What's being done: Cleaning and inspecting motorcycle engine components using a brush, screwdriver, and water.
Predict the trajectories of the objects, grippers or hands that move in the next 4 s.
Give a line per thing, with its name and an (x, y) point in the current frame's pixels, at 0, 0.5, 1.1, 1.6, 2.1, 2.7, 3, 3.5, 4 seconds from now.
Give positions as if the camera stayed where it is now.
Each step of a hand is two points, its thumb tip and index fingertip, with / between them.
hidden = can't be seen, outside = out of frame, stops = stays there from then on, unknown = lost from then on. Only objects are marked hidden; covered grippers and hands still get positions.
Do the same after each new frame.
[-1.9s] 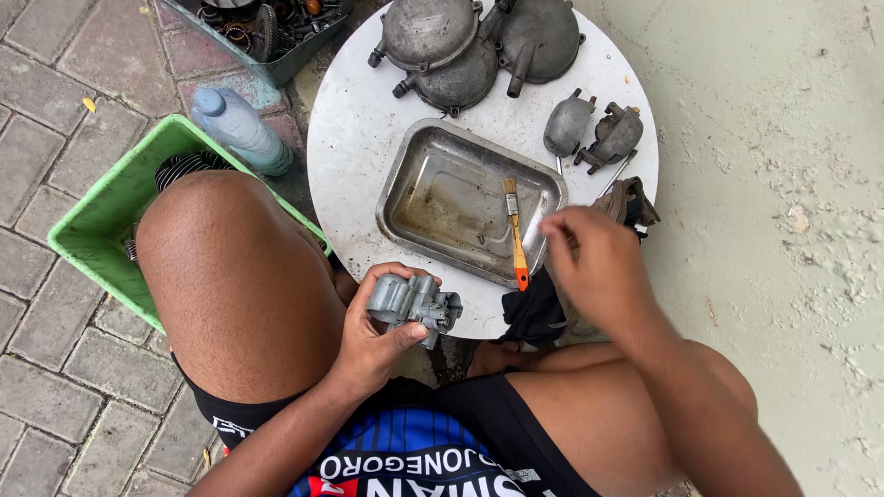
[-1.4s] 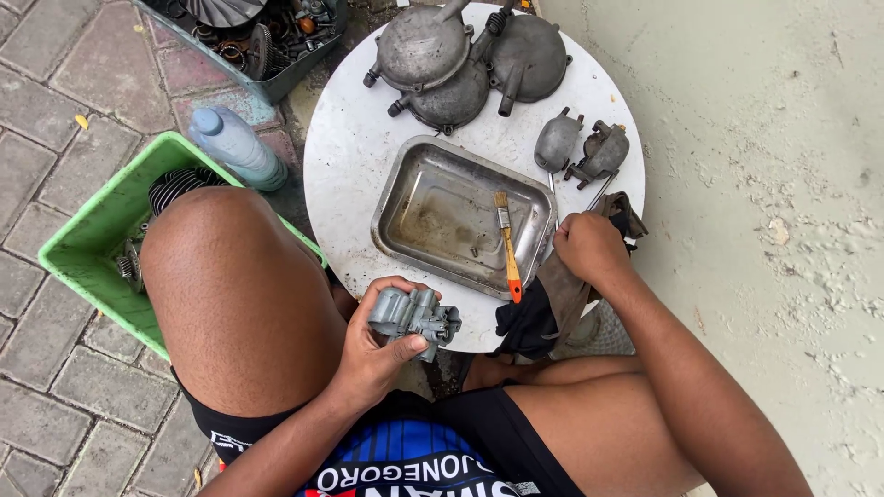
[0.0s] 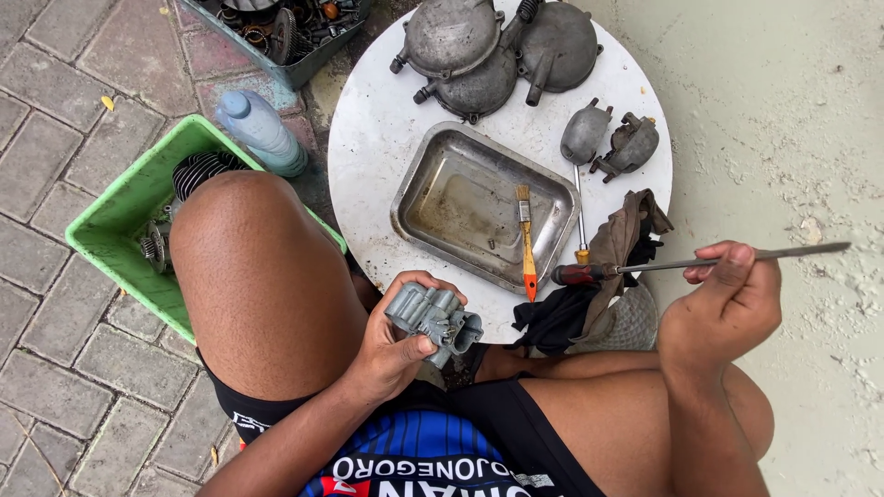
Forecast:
grey metal carburetor body: (434, 319) (430, 316) (422, 313) (412, 313) (413, 316) (421, 318) stops
long screwdriver with red and black handle: (698, 262) (616, 411) (561, 408) (654, 391) (648, 407) (638, 410) (640, 413) (661, 412) (662, 389)
left hand: (430, 344)/(434, 289) (428, 340)/(433, 285) (419, 336)/(427, 280) (424, 331)/(417, 276) (436, 341)/(422, 286) (444, 345)/(429, 289) (446, 348)/(431, 289) (447, 343)/(433, 286) (447, 338)/(432, 287)
right hand: (751, 250)/(709, 255) (696, 367)/(653, 391) (525, 481)/(491, 436) (735, 455)/(698, 401) (738, 465)/(694, 408) (722, 466)/(675, 412) (731, 464)/(679, 416) (730, 436)/(758, 445) (772, 439)/(748, 384)

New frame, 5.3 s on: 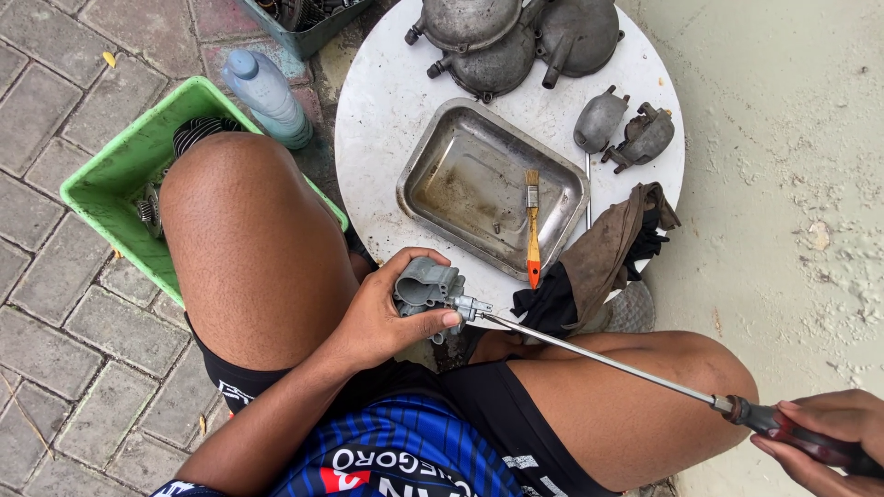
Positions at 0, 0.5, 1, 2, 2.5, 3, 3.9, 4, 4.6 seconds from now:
grey metal carburetor body: (437, 294) (435, 292) (407, 284) (403, 288) (403, 287) (404, 285) stops
long screwdriver with red and black handle: (663, 384) (661, 382) (605, 349) (606, 369) (606, 367) (612, 368) (617, 378) stops
left hand: (459, 316)/(446, 270) (458, 314)/(445, 271) (433, 303)/(417, 265) (426, 312)/(417, 265) (427, 311)/(418, 265) (428, 309)/(419, 264) (433, 310)/(424, 264) stops
right hand: (760, 440)/(768, 435) (756, 434)/(795, 403) (683, 395)/(695, 361) (695, 422)/(711, 386) (692, 418)/(710, 376) (696, 434)/(722, 380) (700, 427)/(696, 406) (715, 400)/(694, 419) (699, 419)/(676, 390)

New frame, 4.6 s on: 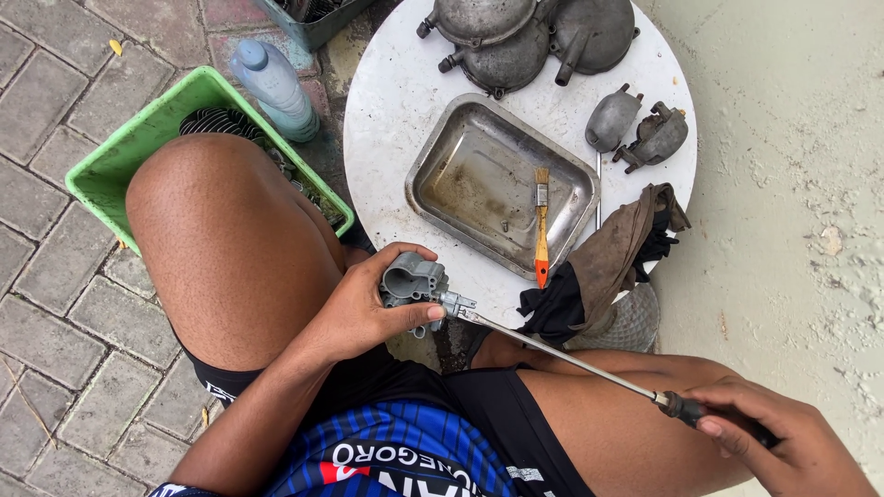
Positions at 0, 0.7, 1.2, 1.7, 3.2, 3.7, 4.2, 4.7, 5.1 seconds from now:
right hand: (706, 425)/(683, 395) (679, 457)/(698, 404) (703, 443)/(687, 387) (704, 451)/(690, 394) (715, 450)/(729, 409) (715, 448)/(724, 409) (703, 454)/(727, 409) (695, 458)/(721, 396) (725, 408)/(692, 396)

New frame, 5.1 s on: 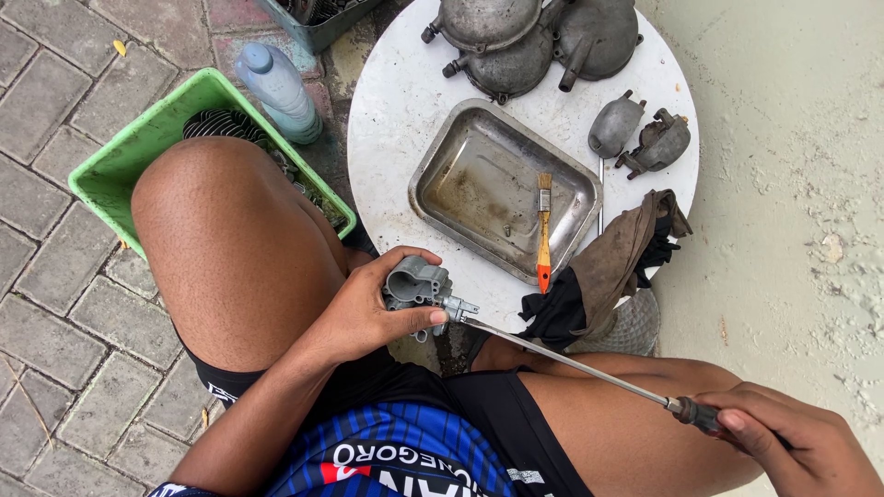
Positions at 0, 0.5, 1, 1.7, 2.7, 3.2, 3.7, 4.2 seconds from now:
right hand: (727, 416)/(694, 404) (716, 432)/(703, 404) (711, 452)/(710, 409) (705, 443)/(690, 403) (719, 458)/(724, 416) (715, 456)/(719, 412) (721, 458)/(746, 436) (711, 478)/(760, 403)

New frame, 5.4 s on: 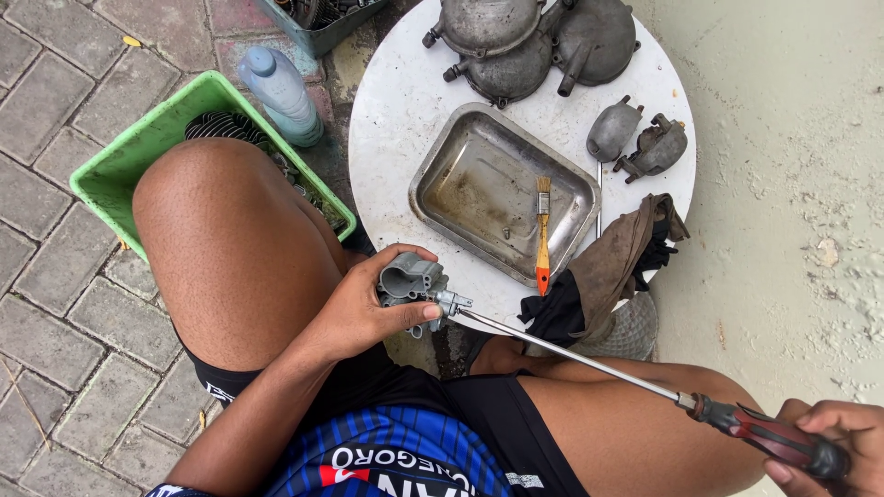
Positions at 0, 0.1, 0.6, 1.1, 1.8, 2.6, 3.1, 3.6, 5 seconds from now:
long screwdriver with red and black handle: (649, 387) (658, 391) (656, 398) (653, 381) (666, 386) (667, 393) (663, 402) (667, 408) (663, 393)
right hand: (769, 463)/(804, 422) (793, 466)/(774, 410) (805, 465)/(761, 431) (775, 446)/(786, 395) (833, 438)/(787, 403) (805, 453)/(790, 433) (783, 480)/(761, 421) (822, 467)/(807, 451) (827, 452)/(806, 410)

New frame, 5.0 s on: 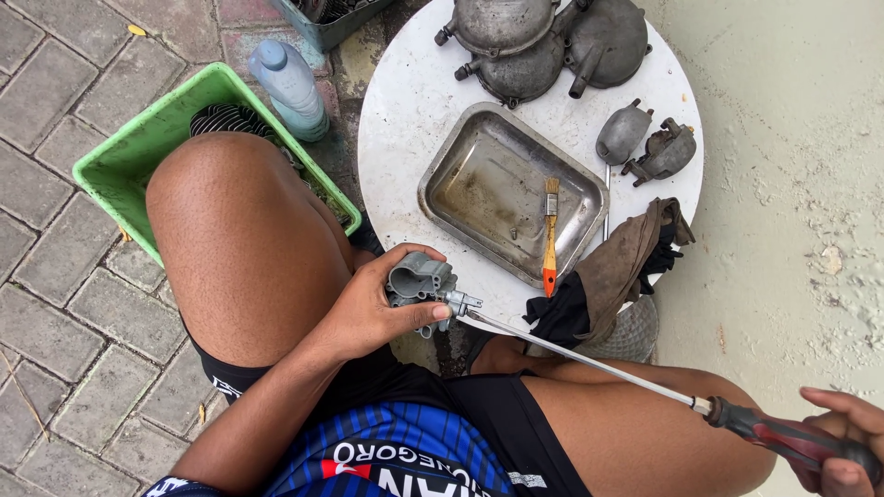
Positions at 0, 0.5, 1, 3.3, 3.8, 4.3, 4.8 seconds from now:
right hand: (828, 452)/(808, 410) (834, 449)/(788, 439) (813, 450)/(769, 450) (804, 441)/(803, 389) outside/(833, 477) unknown

